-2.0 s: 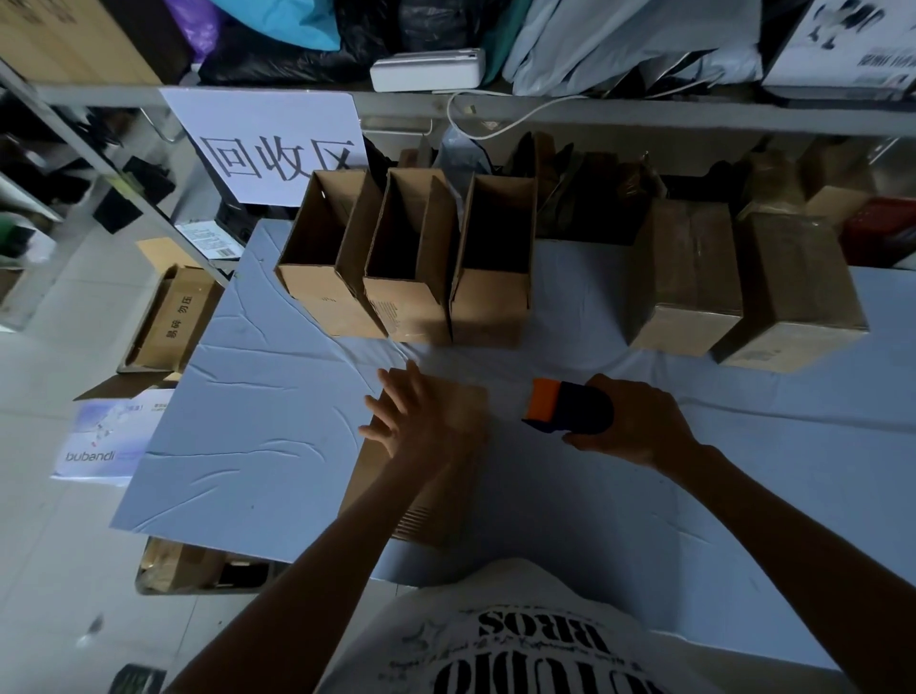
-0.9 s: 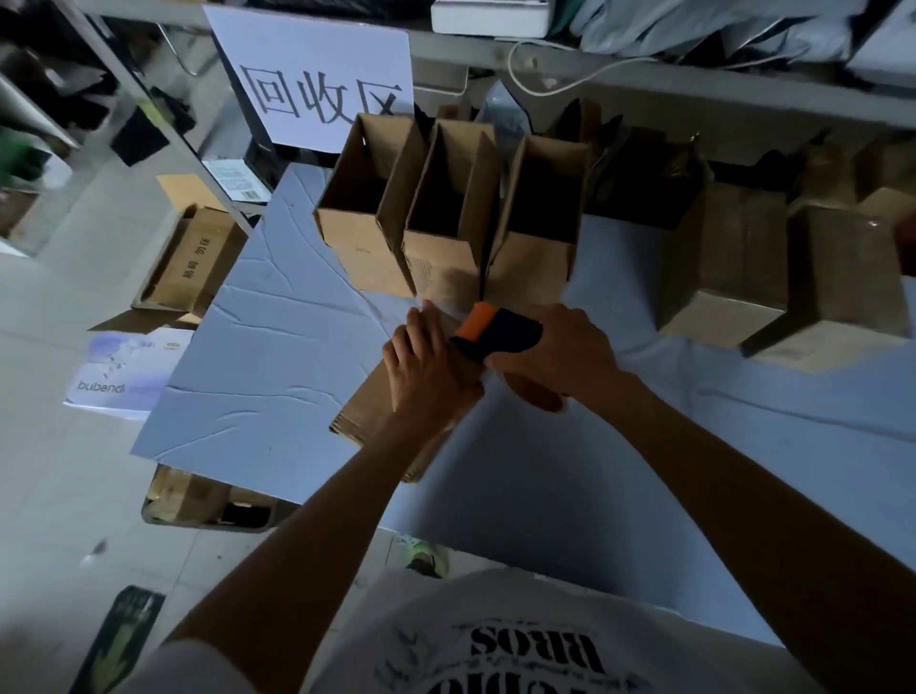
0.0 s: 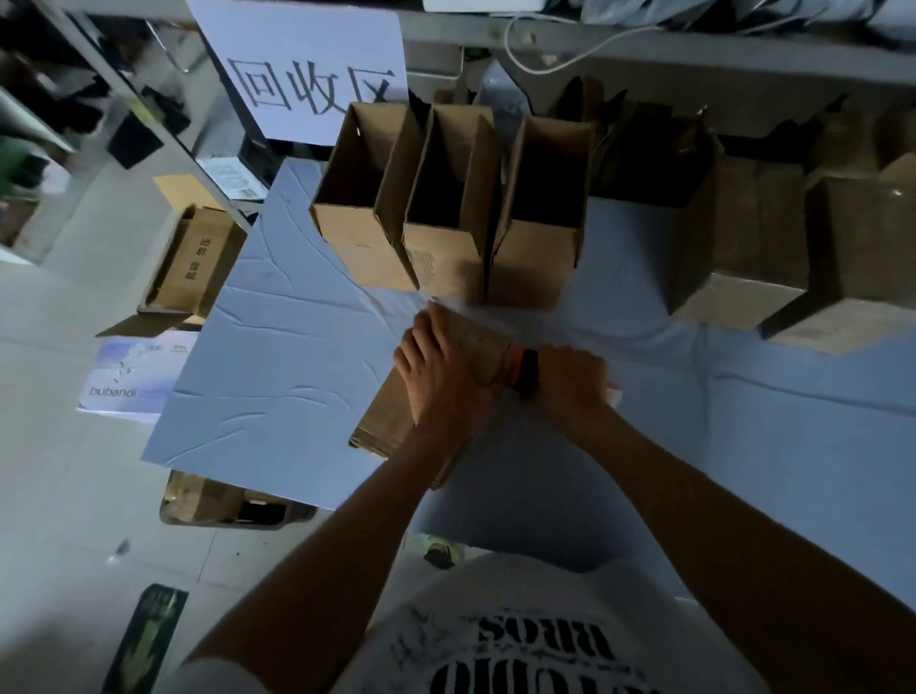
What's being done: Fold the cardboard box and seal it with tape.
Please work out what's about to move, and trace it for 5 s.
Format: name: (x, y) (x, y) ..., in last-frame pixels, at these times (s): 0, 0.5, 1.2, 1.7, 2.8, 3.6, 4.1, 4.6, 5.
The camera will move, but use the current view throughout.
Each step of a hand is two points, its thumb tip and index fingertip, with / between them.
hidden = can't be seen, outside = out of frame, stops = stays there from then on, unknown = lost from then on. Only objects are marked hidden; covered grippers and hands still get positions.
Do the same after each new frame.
small brown cardboard box: (432, 393) (429, 390) (479, 362) (495, 373) (493, 381) (498, 381) (496, 385) (499, 389) (496, 344)
orange and blue tape dispenser: (551, 376) (592, 368) (606, 397) stops
left hand: (505, 375)/(431, 302) (504, 374)/(425, 305) (467, 295)/(445, 264) (453, 320)/(452, 315) (455, 305)/(450, 321) (469, 308)/(460, 297) (460, 304)/(460, 296) (442, 358)/(463, 348) (373, 301)/(403, 304)
right hand: (539, 369)/(545, 360) (582, 400)/(594, 356) (530, 292)/(539, 280) (535, 327)/(546, 315) (535, 321)/(544, 322) (522, 318)/(534, 316) (531, 321)/(537, 313) (497, 373)/(511, 322) (566, 287)/(586, 313)

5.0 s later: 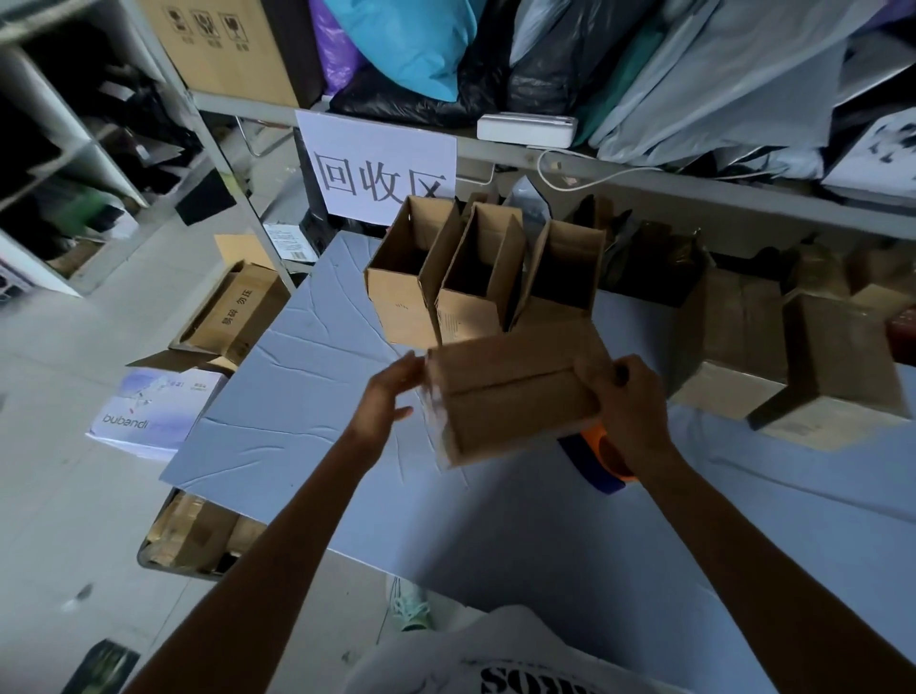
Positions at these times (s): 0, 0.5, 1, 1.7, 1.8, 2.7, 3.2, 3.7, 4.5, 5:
small brown cardboard box: (518, 389) (489, 423) (488, 446) (474, 448) (472, 446) (452, 454) stops
orange and blue tape dispenser: (601, 455) (601, 455) (601, 455) (601, 455) (601, 455) (602, 384) (600, 382) (584, 389) (607, 362) (601, 357)
left hand: (416, 346)/(437, 354) (447, 384)/(437, 355) (471, 387)/(453, 376) (508, 445)/(459, 380) (516, 445)/(464, 382) (528, 449)/(464, 367) (541, 414)/(549, 380) (521, 387)/(528, 389) (515, 370)/(522, 373) (509, 376)/(519, 375)
right hand: (578, 353)/(593, 379) (576, 418)/(565, 408) (534, 416)/(534, 420) (521, 461)/(523, 446) (525, 458)/(523, 436) (578, 431)/(598, 411) (571, 437)/(590, 392) (578, 435)/(580, 379) (572, 424)/(590, 386) (571, 420)/(584, 383)

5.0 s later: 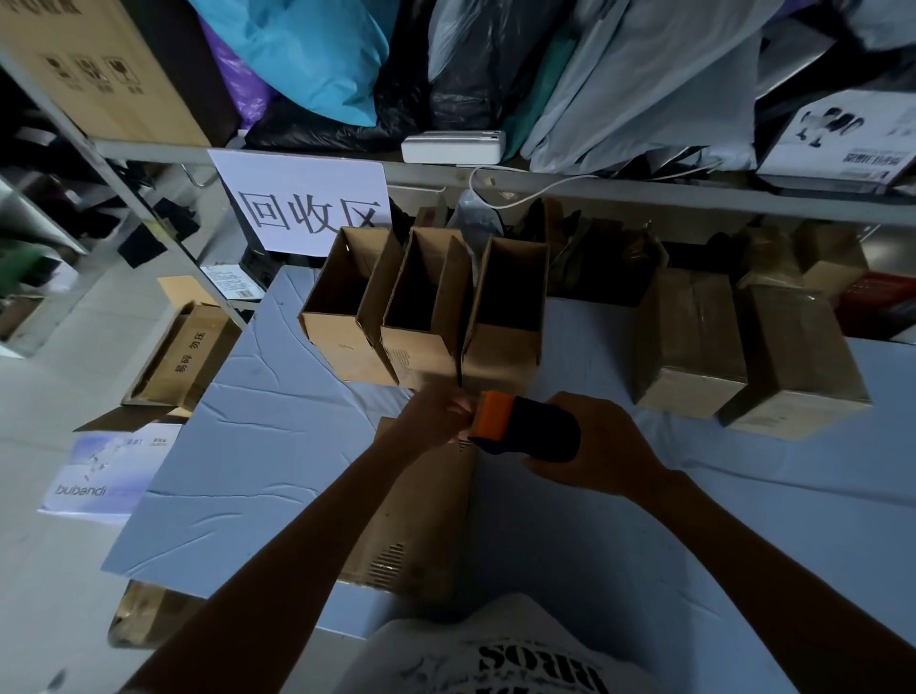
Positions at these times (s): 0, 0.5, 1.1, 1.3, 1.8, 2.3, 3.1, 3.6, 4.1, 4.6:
small brown cardboard box: (411, 508) (411, 508) (411, 508) (411, 508) (411, 508) (411, 508) (455, 510) (422, 501) (406, 503) (411, 496)
orange and blue tape dispenser: (527, 426) (557, 425) (583, 446) (585, 443) (583, 439) (582, 439) (571, 444) (505, 428) (519, 444) (569, 466)
left hand: (462, 416)/(473, 412) (422, 407)/(428, 409) (454, 429)/(455, 424) (458, 430)/(459, 424) (459, 426)/(456, 417) (459, 422)/(440, 387) (482, 469)/(437, 409) (492, 476)/(415, 405) (480, 487)/(403, 401) (480, 482)/(403, 396)
right hand: (528, 459)/(539, 416) (554, 454)/(571, 422) (581, 474)/(601, 443) (582, 470)/(603, 439) (580, 468)/(602, 436) (581, 467)/(601, 437) (567, 476)/(570, 421) (491, 447)/(509, 395) (511, 467)/(516, 410) (566, 496)/(567, 436)

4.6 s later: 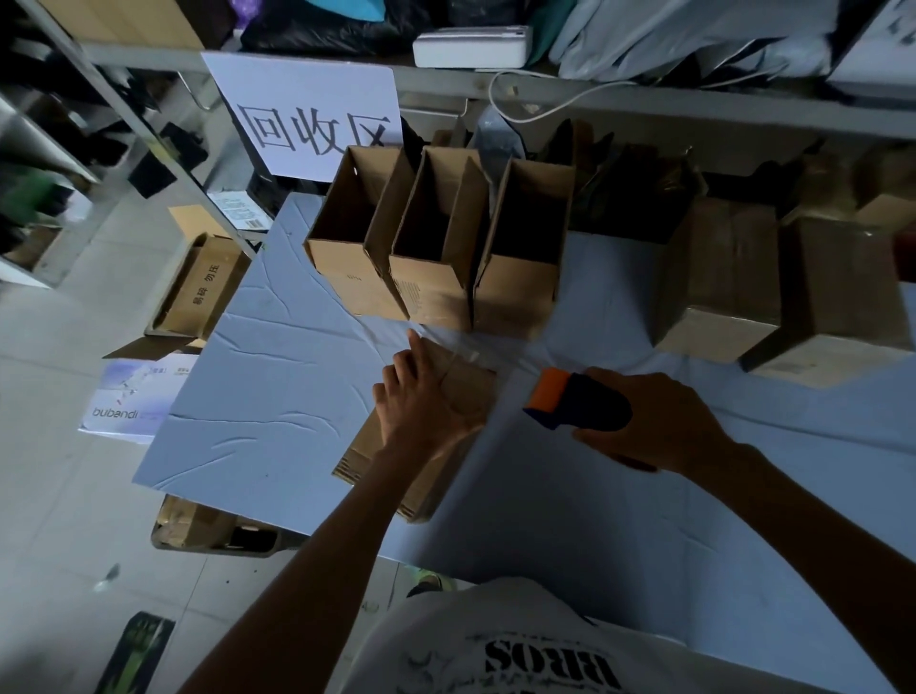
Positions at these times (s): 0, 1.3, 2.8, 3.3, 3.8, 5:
small brown cardboard box: (418, 426) (417, 435) (452, 397) (456, 395) (454, 396) (457, 384)
orange and blue tape dispenser: (580, 403) (585, 428) (576, 435) stops
left hand: (487, 416)/(412, 328) (489, 415)/(409, 341) (422, 334)/(422, 334) (418, 328)/(415, 330) (412, 338)/(410, 315) (431, 328)/(419, 296)
right hand: (574, 432)/(580, 374) (578, 461)/(595, 405) (487, 365)/(491, 353) (496, 338)/(496, 342) (483, 334)/(497, 333) (519, 348)/(503, 329)

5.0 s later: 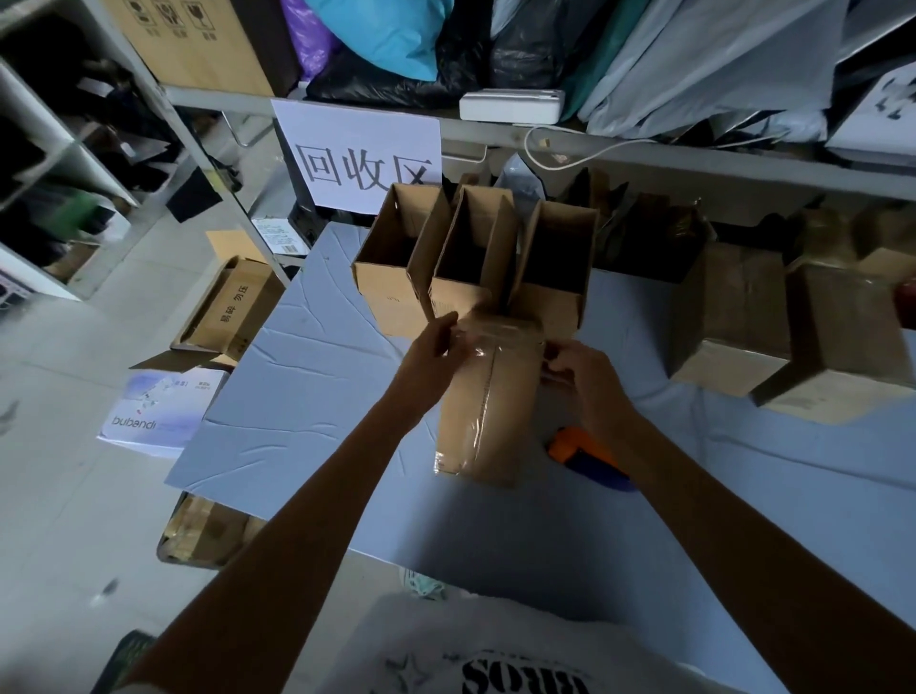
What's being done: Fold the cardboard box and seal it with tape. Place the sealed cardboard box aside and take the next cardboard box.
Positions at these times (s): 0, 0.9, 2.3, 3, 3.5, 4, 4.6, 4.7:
small brown cardboard box: (488, 399) (678, 395) (646, 294) (646, 304) stops
small brown cardboard box: (552, 272) (552, 272) (552, 272) (551, 292) (460, 374) (423, 432) (412, 419) (410, 417)
left hand: (471, 344)/(459, 316) (676, 433)/(657, 365) (631, 262)/(624, 225) (572, 300)/(564, 281) (412, 390)/(397, 329) (340, 418)/(335, 380) (364, 399)/(358, 381) (366, 400)/(363, 399)
right hand: (550, 366)/(535, 349) (725, 440)/(757, 413) (652, 304)/(675, 287) (657, 260)/(659, 265) (539, 358)/(530, 365) (495, 447)/(498, 427) (457, 419)/(472, 424) (456, 414)/(461, 422)

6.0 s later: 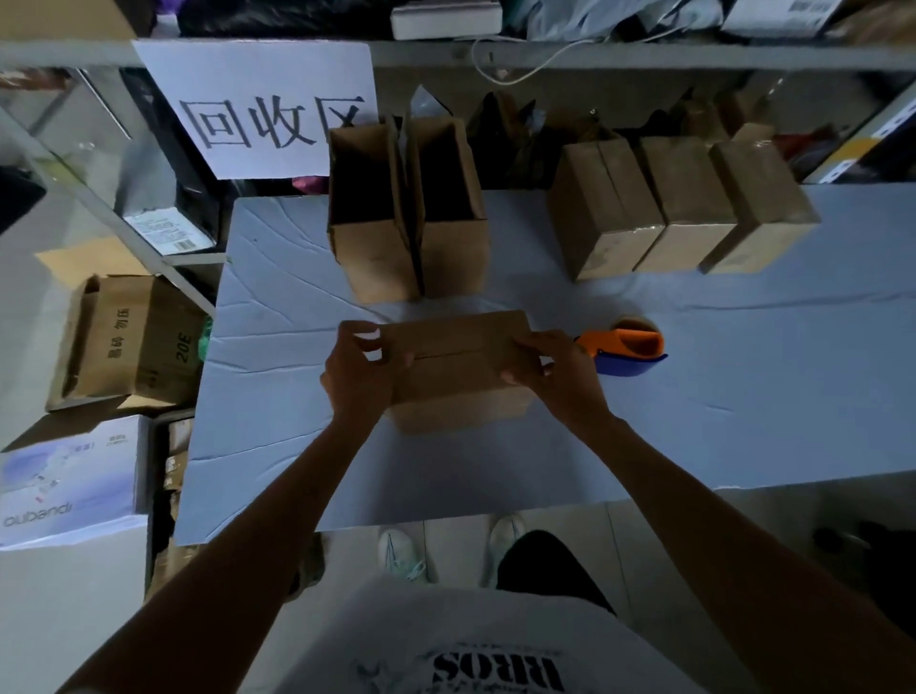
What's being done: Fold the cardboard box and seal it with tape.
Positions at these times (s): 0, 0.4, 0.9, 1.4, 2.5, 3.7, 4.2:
orange and blue tape dispenser: (621, 348) (621, 343) (599, 358) (578, 292) (523, 302) (518, 305) (502, 317)
small brown cardboard box: (457, 369) (487, 354) (494, 347) (500, 345) (520, 342) (527, 346) (527, 346)
left hand: (407, 348)/(378, 330) (431, 337)/(408, 320) (436, 330)/(415, 322) (442, 327)/(420, 319) (459, 318)/(436, 309) (467, 302)/(469, 313) (431, 317)/(437, 330)
right hand: (501, 371)/(515, 332) (562, 337)/(578, 321) (604, 362)/(597, 349) (602, 290)/(611, 275) (535, 311)/(539, 267) (530, 317)/(530, 273) (515, 326)/(510, 281)

